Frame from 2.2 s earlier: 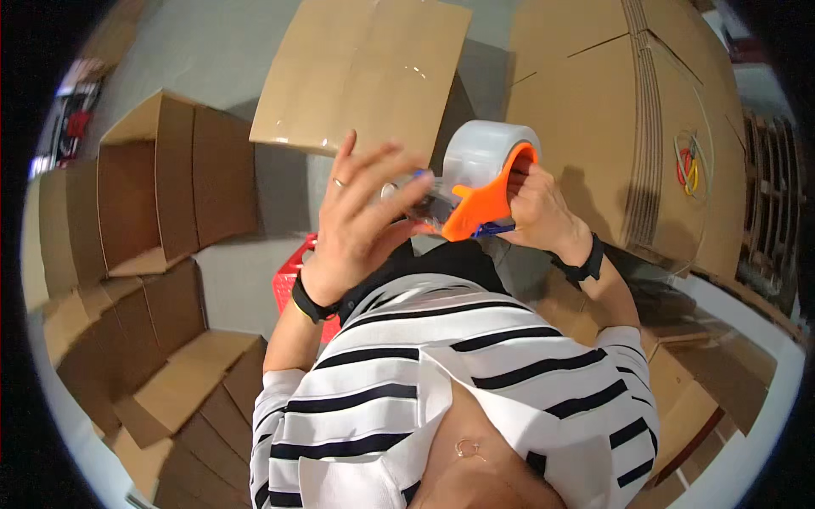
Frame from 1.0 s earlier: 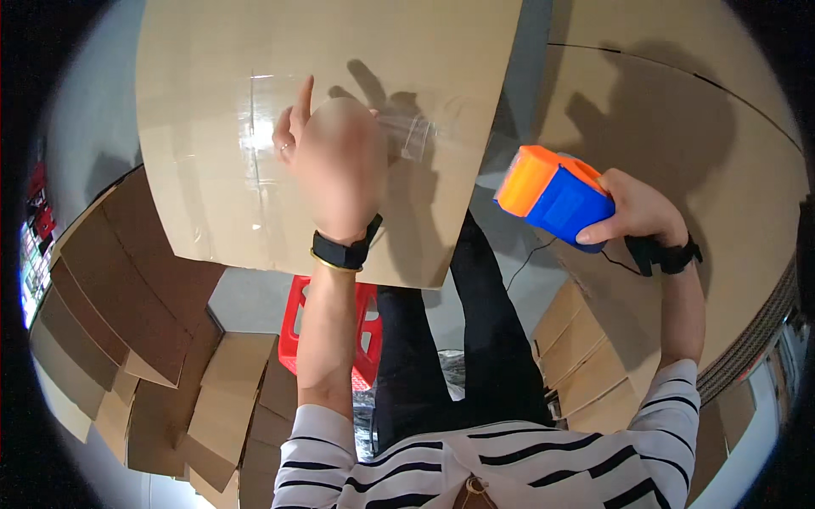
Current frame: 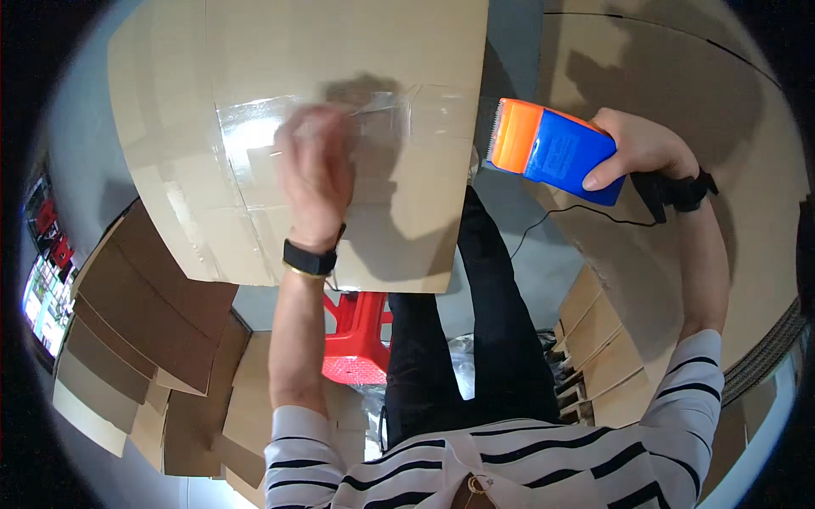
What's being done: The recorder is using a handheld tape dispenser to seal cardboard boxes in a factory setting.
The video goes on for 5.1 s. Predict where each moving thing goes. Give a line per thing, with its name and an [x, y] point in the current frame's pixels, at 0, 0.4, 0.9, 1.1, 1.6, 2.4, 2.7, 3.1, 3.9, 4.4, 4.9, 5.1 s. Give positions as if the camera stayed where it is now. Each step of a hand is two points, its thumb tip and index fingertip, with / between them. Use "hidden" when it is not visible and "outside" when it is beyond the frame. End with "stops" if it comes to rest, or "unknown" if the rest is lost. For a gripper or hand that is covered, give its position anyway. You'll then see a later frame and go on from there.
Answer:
orange and blue tape dispenser: [556, 150] [558, 143] [553, 137] [558, 143] [562, 146] [581, 167] [584, 150] [576, 154] [533, 237] [543, 222] [541, 255] [446, 370]
large closed cardboard box: [306, 127] [306, 127] [306, 127] [306, 127] [306, 127] [306, 127] [296, 126] [293, 103] [320, 114] [311, 142] [287, 128] [304, 154]
left hand: [345, 133]/[328, 90] [420, 177]/[373, 93] [458, 186]/[427, 89] [451, 190]/[467, 112] [439, 175]/[499, 115] [446, 205]/[438, 128] [452, 197]/[401, 110] [395, 153]/[340, 91] [207, 251]/[200, 242] [189, 246]/[185, 237] [195, 236]/[175, 227] [257, 349]/[191, 352]
right hand: [589, 192]/[576, 165] [594, 182]/[580, 158] [584, 174]/[578, 156] [582, 181]/[577, 161] [574, 178]/[579, 161] [591, 189]/[566, 160] [591, 176]/[567, 152] [587, 188]/[568, 153] [522, 239]/[527, 231] [511, 237]/[527, 221] [500, 262]/[528, 251] [435, 370]/[446, 372]

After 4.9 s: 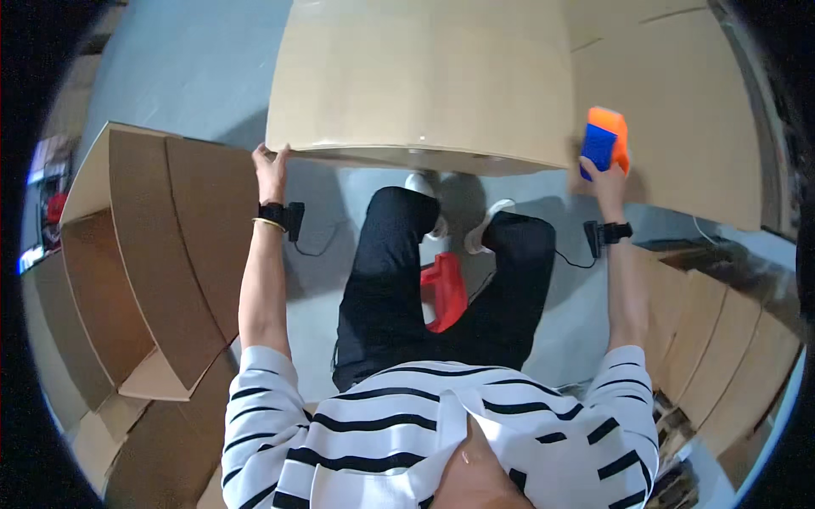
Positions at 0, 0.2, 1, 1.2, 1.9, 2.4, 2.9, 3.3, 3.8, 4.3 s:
orange and blue tape dispenser: [604, 143] [591, 185] [444, 221] [427, 179] [420, 185] [417, 188] [413, 178] [411, 180] [616, 221] [621, 223]
large closed cardboard box: [423, 70] [434, 97] stops
left hand: [293, 140]/[266, 136] [376, 183]/[314, 114] [295, 176]/[303, 181] [262, 156]/[265, 163] [282, 154]/[279, 163] [274, 159]/[280, 167] [279, 178]/[270, 173] [281, 149]/[283, 159] [263, 154]/[267, 161] [246, 160]/[250, 169]
right hand: [581, 156]/[594, 157] [576, 219]/[592, 188] [481, 263]/[468, 230] [451, 215]/[439, 183] [444, 208]/[448, 194] [442, 213]/[452, 198] [437, 202]/[431, 175] [430, 206]/[432, 190] [640, 245]/[639, 231] [641, 244]/[639, 231]

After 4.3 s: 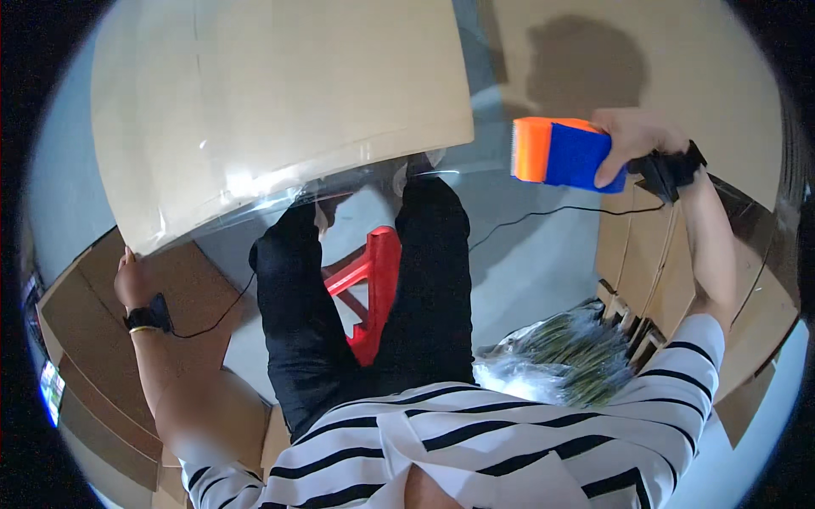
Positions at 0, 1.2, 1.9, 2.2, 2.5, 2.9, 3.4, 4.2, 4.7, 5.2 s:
orange and blue tape dispenser: [567, 154] [519, 118] [506, 118] [532, 134] [532, 179] [542, 196] [543, 197] [541, 199] [525, 77] [509, 56]
left hand: [126, 248]/[135, 250] [118, 243]/[126, 244] [116, 238]/[126, 236] [117, 238]/[124, 236] [247, 153]/[250, 102] [428, 135]/[469, 112] [458, 121]/[467, 107] [322, 68]/[325, 28] [396, 158]/[405, 104] [150, 254]/[132, 250]
right hand: [604, 186]/[600, 160] [563, 129]/[517, 124] [545, 122]/[516, 118] [574, 153]/[545, 137] [570, 200]/[538, 185] [575, 219]/[546, 204] [569, 221]/[537, 202] [563, 218]/[536, 200] [557, 99]/[529, 73] [526, 66]/[515, 61]

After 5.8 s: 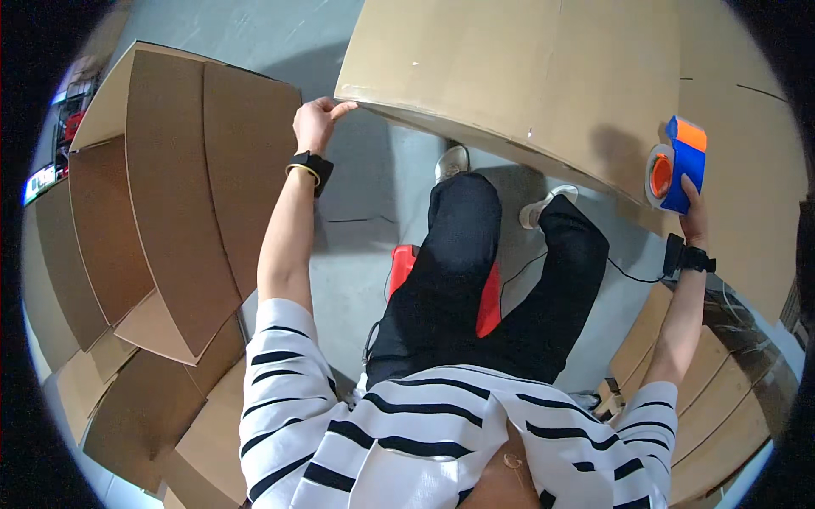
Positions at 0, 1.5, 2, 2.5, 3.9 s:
orange and blue tape dispenser: [676, 165] [676, 162] [675, 163] [672, 160] [744, 154]
large closed cardboard box: [520, 74] [520, 74] [520, 74] [520, 74] [505, 87]
left hand: [345, 108]/[333, 114] [410, 83]/[377, 55] [554, 148]/[579, 121] [450, 113]/[478, 85] [452, 281]/[486, 274]
right hand: [685, 175]/[679, 165] [679, 171]/[669, 160] [683, 176]/[668, 158] [681, 169]/[669, 159] [729, 148]/[730, 145]

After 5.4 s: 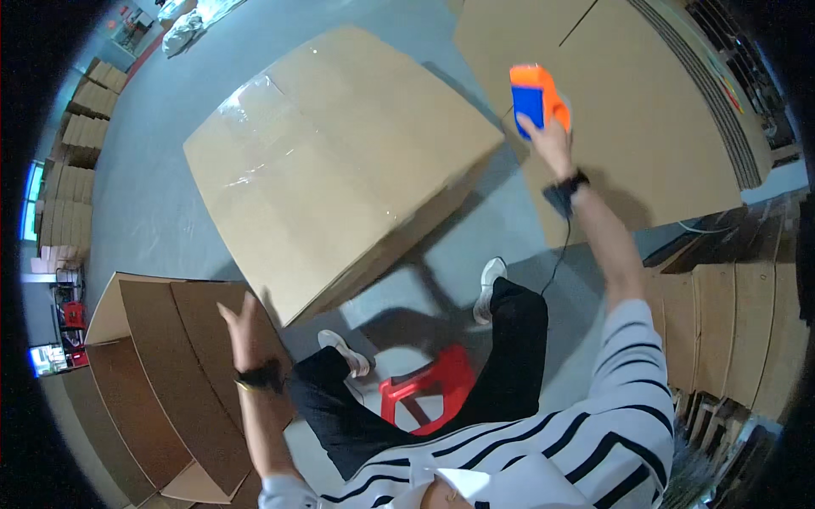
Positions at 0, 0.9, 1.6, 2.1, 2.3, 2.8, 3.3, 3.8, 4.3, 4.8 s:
orange and blue tape dispenser: [537, 101] [522, 181] [495, 348] [405, 397] [398, 387] [395, 374] [392, 368] [394, 364] [449, 351] [606, 291]
large closed cardboard box: [337, 172] [348, 193] [362, 241] stops
left hand: [249, 293]/[218, 297] [261, 298]/[247, 293] [437, 437]/[407, 403] [359, 375]/[368, 375] [278, 366]/[286, 368] [263, 343]/[266, 346] [274, 337]/[277, 342] [270, 337]/[275, 335] [265, 333]/[269, 333] [246, 345]/[251, 343]
right hand: [518, 119]/[531, 110] [502, 194]/[511, 183] [526, 365]/[512, 359] [442, 429]/[431, 396] [430, 412]/[416, 381] [419, 399]/[419, 369] [416, 395]/[416, 368] [420, 390]/[417, 365] [471, 368]/[477, 351] [627, 307]/[624, 291]

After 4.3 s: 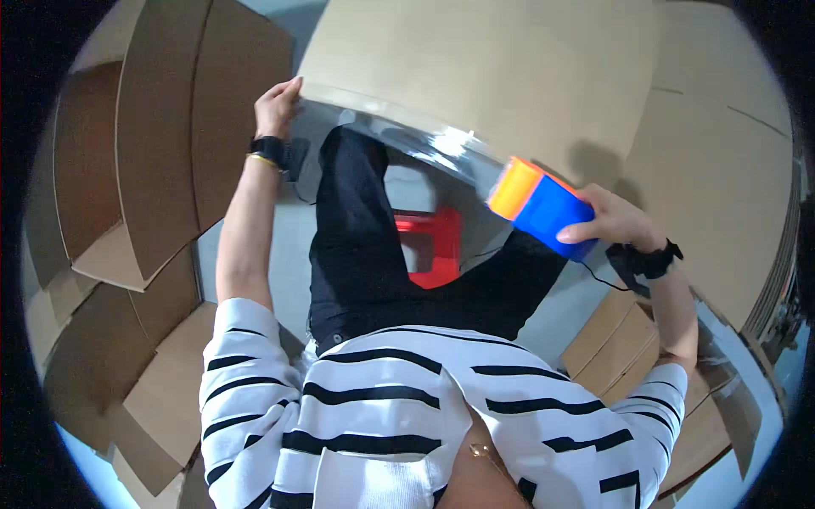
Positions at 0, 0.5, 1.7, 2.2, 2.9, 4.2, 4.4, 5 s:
orange and blue tape dispenser: [542, 209] [646, 272] [639, 232] [601, 209] [618, 227] [642, 252] [637, 258] [623, 273]
left hand: [298, 79]/[301, 82] [262, 85]/[266, 87] [261, 84]/[260, 77] [256, 74]/[257, 79] [270, 76]/[265, 95] [452, 154]/[480, 127] [466, 142]/[506, 127] [568, 184]/[592, 184]
right hand: [563, 241]/[560, 229] [653, 297]/[655, 284] [631, 238]/[633, 236] [620, 222]/[606, 210] [636, 240]/[627, 225] [654, 269]/[646, 255] [646, 276]/[637, 259] [632, 291]/[628, 270]

